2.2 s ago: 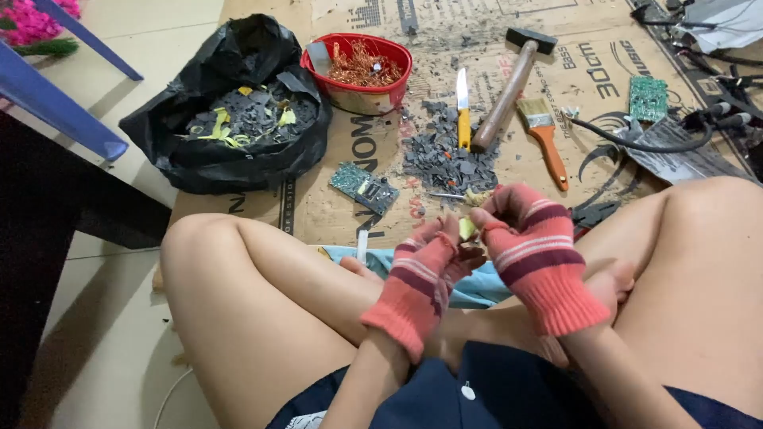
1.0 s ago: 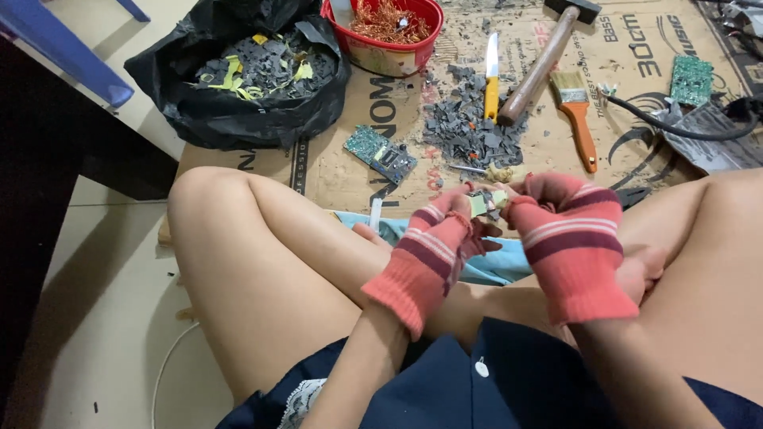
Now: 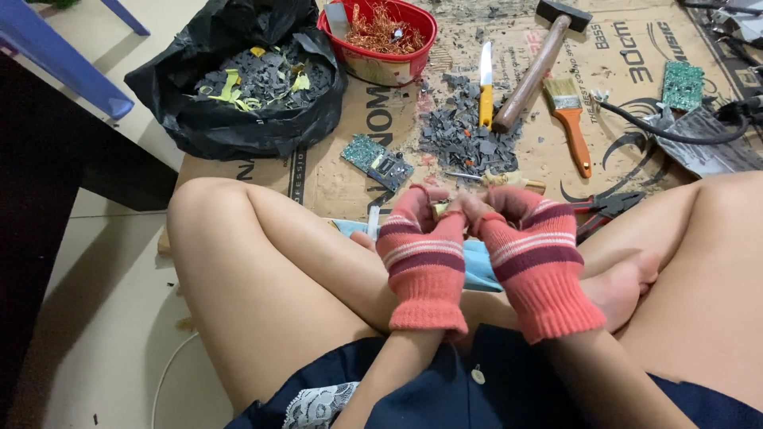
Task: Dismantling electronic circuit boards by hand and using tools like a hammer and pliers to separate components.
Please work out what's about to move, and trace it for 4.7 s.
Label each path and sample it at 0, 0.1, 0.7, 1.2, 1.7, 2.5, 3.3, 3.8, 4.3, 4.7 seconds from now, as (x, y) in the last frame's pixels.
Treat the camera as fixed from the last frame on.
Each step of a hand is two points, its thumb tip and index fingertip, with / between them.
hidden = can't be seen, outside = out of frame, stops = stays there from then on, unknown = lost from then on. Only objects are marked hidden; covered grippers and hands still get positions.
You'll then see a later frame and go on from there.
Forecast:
small transformer with copper winding: (445, 211) (452, 216) (490, 209) (475, 212) (477, 214) (480, 203) (488, 212) (495, 213) (501, 212) (463, 208)
wide strip of pale yellow tape: (442, 210) (470, 216) (494, 195) (500, 206) (507, 200) (490, 199) (493, 201) (514, 198) (523, 210) (493, 194)
left hand: (464, 203)/(450, 193) (466, 206)/(454, 199) (501, 196)/(483, 201) (478, 212)/(475, 198) (462, 208)/(475, 195) (483, 193)/(475, 189) (493, 213)/(488, 197) (489, 199)/(499, 198) (505, 208)/(500, 201) (483, 200)/(468, 190)
right hand: (471, 198)/(471, 223) (487, 202)/(483, 225) (499, 181)/(494, 197) (525, 195)/(520, 205) (557, 176)/(561, 172) (486, 195)/(483, 188) (511, 192)/(502, 215) (553, 175)/(548, 181) (527, 205)/(533, 191) (513, 185)/(502, 212)

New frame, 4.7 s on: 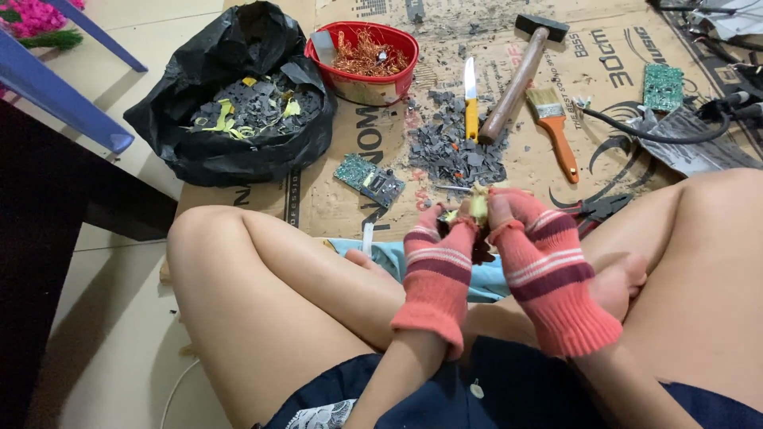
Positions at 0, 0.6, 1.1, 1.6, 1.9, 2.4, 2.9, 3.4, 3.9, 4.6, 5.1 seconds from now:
small transformer with copper winding: (452, 220) (470, 214) (386, 235) (389, 219) (374, 218) (375, 217) (366, 217) (386, 232) (462, 239) (442, 232) (445, 240)
wide strip of pale yellow tape: (478, 206) (496, 212) (639, 177) (343, 156) (290, 97) (275, 111) (289, 112) stops
left hand: (470, 212)/(455, 202) (493, 220)/(474, 203) (389, 241)/(391, 220) (386, 229)/(386, 208) (377, 221)/(381, 205) (380, 217)/(384, 201) (370, 219)/(369, 193) (398, 242)/(387, 216) (446, 245)/(453, 223) (437, 235)/(438, 229) (445, 236)/(440, 231)
right hand: (494, 197)/(486, 223) (522, 195)/(512, 207) (679, 182)/(664, 190) (369, 158)/(371, 143) (292, 88)/(304, 98) (281, 105)/(296, 112) (284, 109)/(289, 104) (414, 224)/(414, 234) (481, 228)/(458, 256) (464, 249)/(460, 248) (456, 241)/(444, 249)

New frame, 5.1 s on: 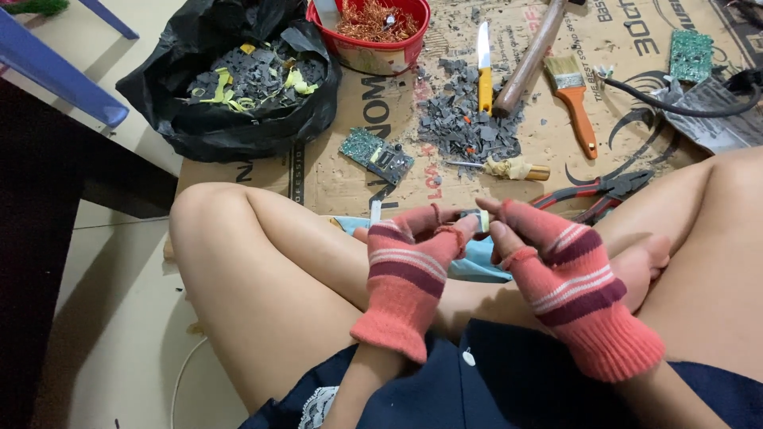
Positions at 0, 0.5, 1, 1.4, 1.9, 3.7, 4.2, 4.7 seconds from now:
small transformer with copper winding: (475, 222) (472, 235) (475, 242) (476, 241) (480, 240) (485, 251) (503, 257) (489, 235)
left hand: (473, 217)/(466, 211) (459, 242)/(464, 224) (465, 247)/(464, 237) (462, 246)/(455, 246) (466, 258)/(457, 239) (478, 251)/(468, 260) (496, 246)/(480, 257) (477, 229)/(468, 233)
right hand: (489, 223)/(474, 231) (483, 237)/(496, 264) (492, 258)/(483, 258) (486, 267)/(489, 259) (489, 252)/(477, 258) (547, 254)/(489, 255) (503, 268)/(509, 257) (510, 263)/(516, 240)

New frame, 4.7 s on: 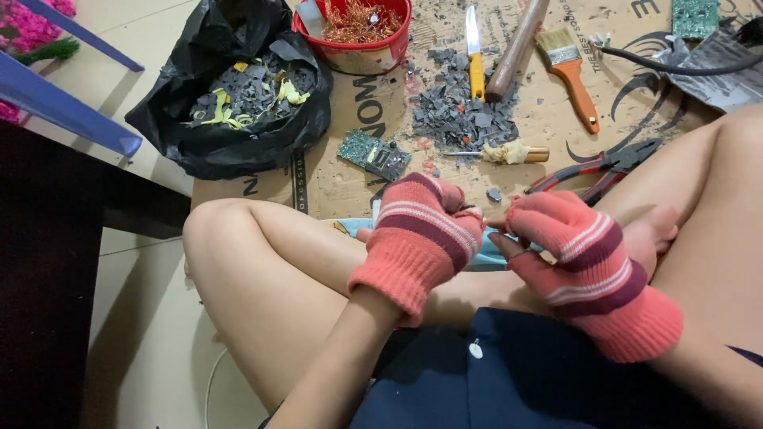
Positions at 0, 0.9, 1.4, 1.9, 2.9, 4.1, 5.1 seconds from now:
small transformer with copper winding: (478, 222) (490, 214) (495, 219) (497, 227) (489, 181) (287, 190) hidden
thin strip of pale yellow tape: hidden hidden hidden (507, 223) (500, 194) (272, 88) (272, 83)
left hand: (464, 216)/(458, 222) (481, 219)/(487, 214) (481, 222)/(471, 228) (486, 223)/(491, 220) (475, 196)/(493, 174) (272, 191)/(278, 179) (286, 114)/(281, 104)
right hand: (500, 249)/(503, 225) (517, 221)/(509, 222) (524, 244)/(512, 222) (525, 204)/(520, 217) (520, 228)/(517, 232) (294, 111)/(286, 104) (281, 90)/(271, 84)

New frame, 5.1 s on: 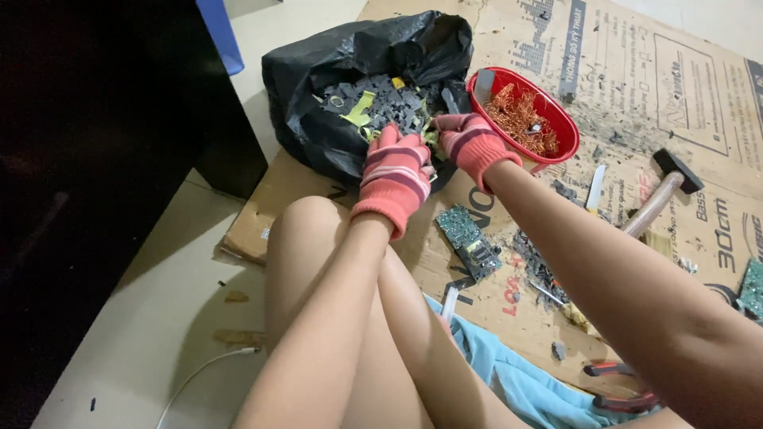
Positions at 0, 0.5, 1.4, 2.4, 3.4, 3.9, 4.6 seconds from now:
small transformer with copper winding: hidden hidden (594, 337) outside outside outside outside
left hand: (428, 166)/(427, 152) (432, 169)/(421, 165) (574, 322)/(597, 312) outside outside outside/(663, 428) outside
right hand: (434, 139)/(424, 125) (439, 139)/(423, 124) (608, 355)/(585, 338) outside outside outside outside

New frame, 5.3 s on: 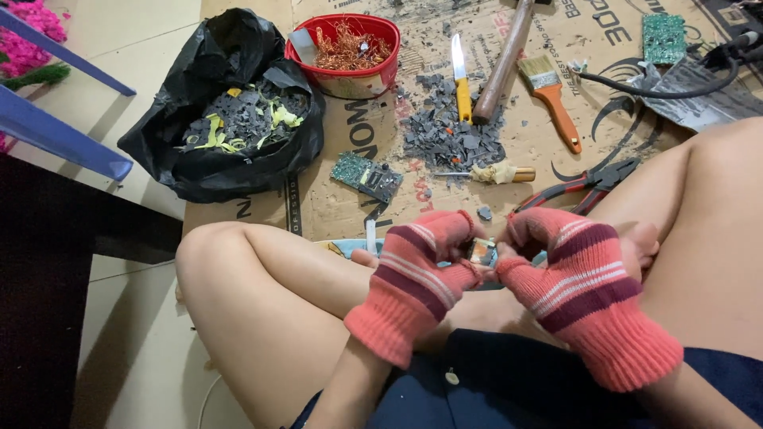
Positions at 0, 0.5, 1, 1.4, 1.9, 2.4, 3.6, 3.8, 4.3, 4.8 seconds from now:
small transformer with copper winding: (483, 253) (478, 248) (487, 252) (499, 270) (483, 253) (482, 255) (505, 245) (498, 245) (502, 251) (510, 250)
left hand: (478, 276)/(483, 245) (484, 270)/(478, 237) (493, 279)/(487, 239) (497, 291)/(504, 260) (485, 276)/(487, 241) (490, 278)/(487, 251) (495, 242)/(504, 239) (492, 235)/(500, 234) (497, 250)/(497, 249) (526, 247)/(501, 252)
right hand: (508, 267)/(509, 262) (508, 253)/(503, 246) (506, 264)/(508, 250) (553, 239)/(544, 230) (510, 261)/(505, 259) (507, 260)/(503, 256) (531, 245)/(520, 239) (524, 249)/(510, 235) (524, 259)/(519, 254) (528, 248)/(516, 238)

